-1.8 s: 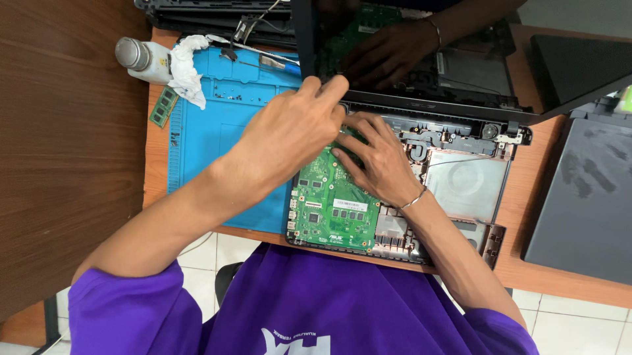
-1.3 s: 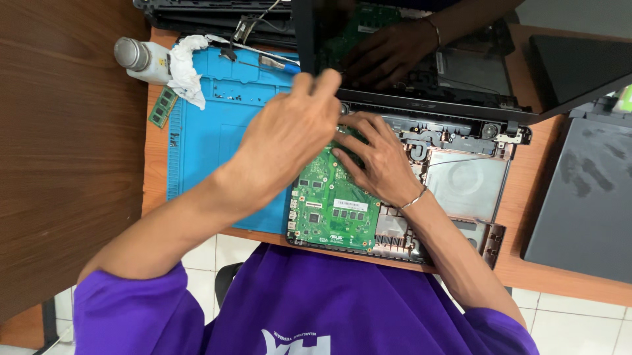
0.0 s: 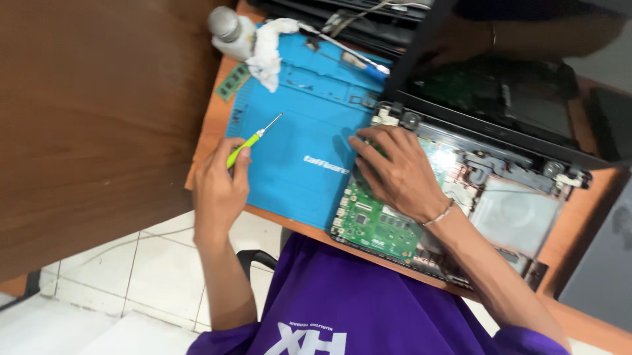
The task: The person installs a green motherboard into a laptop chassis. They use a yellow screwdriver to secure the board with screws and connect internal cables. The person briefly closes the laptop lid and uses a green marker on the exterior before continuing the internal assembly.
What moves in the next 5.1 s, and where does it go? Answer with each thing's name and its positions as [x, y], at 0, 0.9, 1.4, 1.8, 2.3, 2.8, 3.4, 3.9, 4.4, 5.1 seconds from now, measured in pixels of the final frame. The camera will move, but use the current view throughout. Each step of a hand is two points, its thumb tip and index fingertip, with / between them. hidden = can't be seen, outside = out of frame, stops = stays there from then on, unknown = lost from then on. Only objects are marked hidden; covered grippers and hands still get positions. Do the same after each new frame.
yellow-green screwdriver: [251, 141] [218, 154] [247, 135] [286, 106] [291, 107] [360, 155] [399, 186] [411, 208] [405, 181] [405, 139]
left hand: [246, 148]/[243, 144] [214, 162]/[213, 158] [240, 145]/[240, 140] [279, 114]/[277, 106] [282, 116]/[282, 111] [346, 153]/[345, 150] [383, 185]/[388, 176] [396, 210]/[403, 200] [395, 187]/[388, 178] [401, 144]/[393, 134]
right hand: [359, 165]/[351, 141] [257, 148]/[239, 117] [307, 153]/[296, 129] [349, 142]/[345, 120] [362, 147]/[362, 129] [393, 169]/[395, 151] [420, 201]/[421, 194] [427, 219]/[427, 212] [409, 187]/[408, 179] [410, 170]/[414, 148]

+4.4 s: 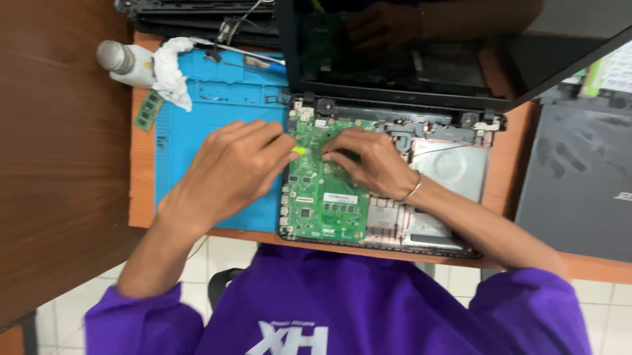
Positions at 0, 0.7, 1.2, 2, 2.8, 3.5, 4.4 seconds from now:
yellow-green screwdriver: [298, 151] [286, 111] hidden hidden hidden hidden hidden
left hand: [292, 160]/[280, 153] [283, 117]/[272, 110] [288, 110]/[280, 104] [294, 112]/[300, 102] [296, 116]/[299, 107] [295, 114]/[298, 103] [294, 114]/[295, 108]
right hand: [326, 158]/[324, 150] [326, 141]/[320, 119] [327, 140]/[316, 121] [328, 143]/[319, 124] [327, 141]/[321, 125] stops

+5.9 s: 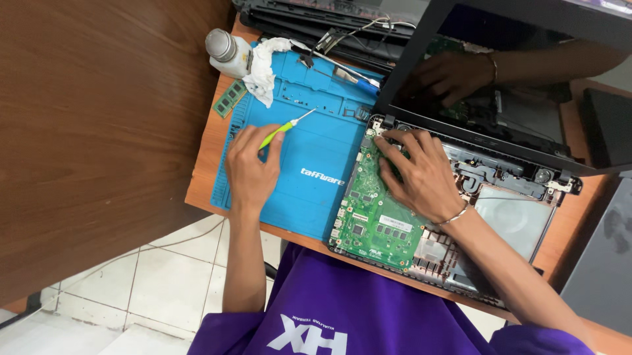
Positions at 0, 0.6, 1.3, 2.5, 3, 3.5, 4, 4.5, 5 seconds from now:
yellow-green screwdriver: [284, 128] [293, 126] [352, 166] [364, 137] [369, 129] [368, 124] [340, 128] [313, 132] [261, 146]
left hand: [281, 133]/[279, 127] [289, 132]/[287, 127] [345, 169]/[341, 164] [356, 144]/[354, 137] [365, 135]/[363, 129] [360, 136]/[371, 131] [359, 132]/[370, 120] [307, 137]/[300, 133] [254, 154]/[250, 149]
right hand: [384, 164]/[378, 139] [384, 161]/[383, 140] [390, 172]/[388, 161] [394, 173]/[399, 149] unknown

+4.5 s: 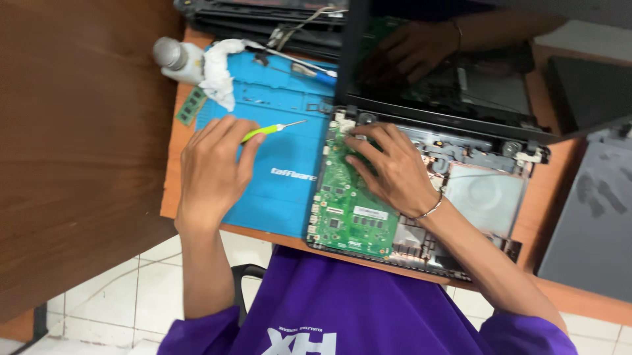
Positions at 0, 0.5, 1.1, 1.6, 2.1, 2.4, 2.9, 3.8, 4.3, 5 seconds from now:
yellow-green screwdriver: [269, 130] [224, 149] [227, 125] [234, 122] [294, 150] [310, 152] [320, 161] [323, 163] [331, 151] [330, 125]
left hand: [263, 136]/[256, 132] [217, 159]/[213, 153] [220, 134]/[215, 130] [226, 130]/[223, 126] [282, 153]/[280, 150] [298, 156]/[295, 153] [308, 165]/[309, 156] [313, 167]/[314, 161] [327, 157]/[316, 154] [323, 126]/[313, 129]
right hand: [349, 161]/[346, 141] [279, 160]/[264, 127] [283, 157]/[271, 125] [302, 147]/[295, 124] [332, 150]/[333, 135] [353, 152]/[351, 143] [356, 163]/[354, 155] [354, 170]/[354, 164] [354, 166]/[361, 144] [357, 163]/[361, 143]

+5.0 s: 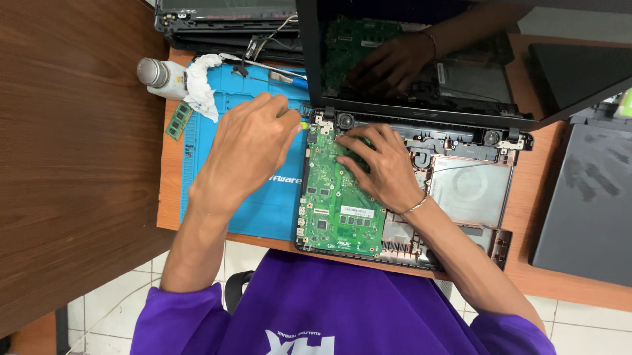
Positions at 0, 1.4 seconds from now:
left hand: [296, 127]/[286, 131] [300, 126]/[301, 119]

